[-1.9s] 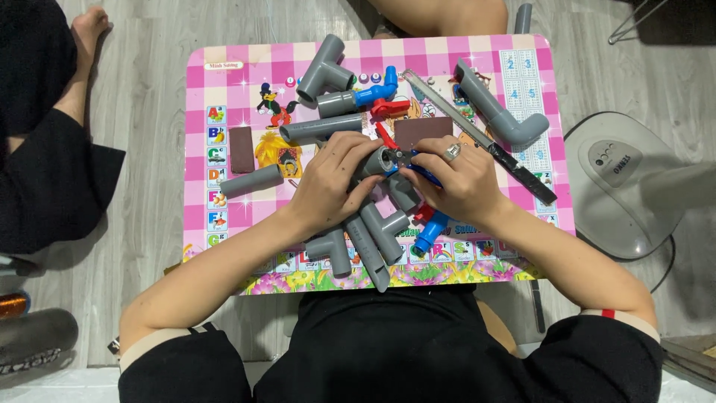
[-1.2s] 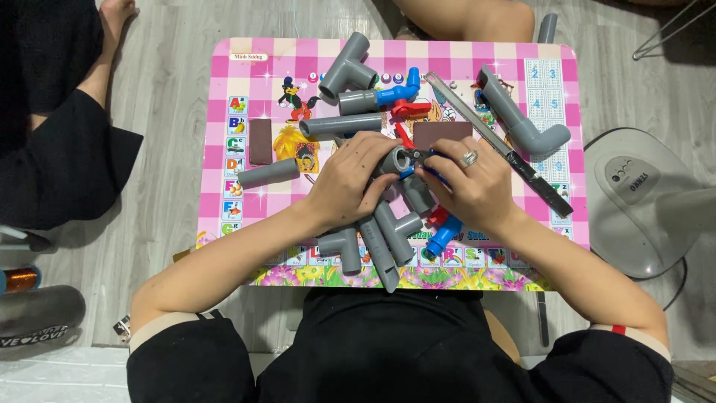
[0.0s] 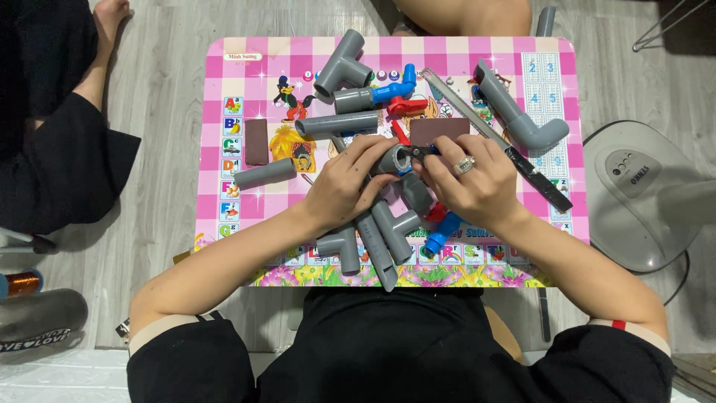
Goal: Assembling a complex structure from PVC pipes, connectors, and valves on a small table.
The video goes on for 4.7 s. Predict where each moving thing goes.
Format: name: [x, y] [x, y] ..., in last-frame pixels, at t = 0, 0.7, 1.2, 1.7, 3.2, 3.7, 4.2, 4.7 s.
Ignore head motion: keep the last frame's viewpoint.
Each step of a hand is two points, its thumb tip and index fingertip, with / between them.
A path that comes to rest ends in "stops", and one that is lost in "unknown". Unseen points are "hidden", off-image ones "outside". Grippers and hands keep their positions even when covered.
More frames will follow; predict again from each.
right hand: [424, 158]/[428, 154] [422, 157]/[425, 148] [425, 172]/[429, 161] [422, 162]/[426, 143] [424, 162]/[421, 139] [421, 167]/[415, 148] [420, 166]/[419, 141] [423, 169]/[420, 149]

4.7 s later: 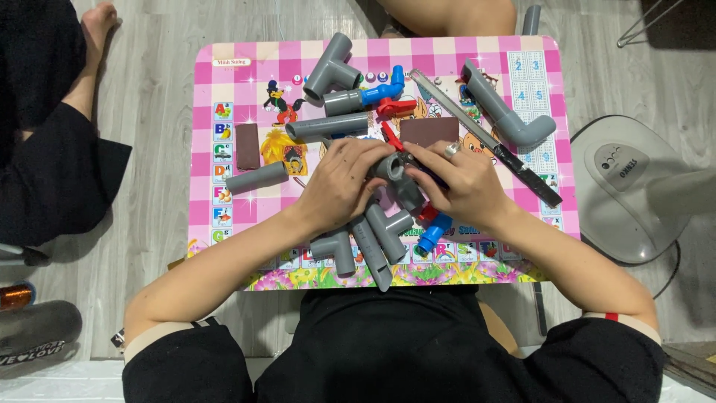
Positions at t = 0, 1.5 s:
short gray PVC coupling: [387, 168] [382, 154]

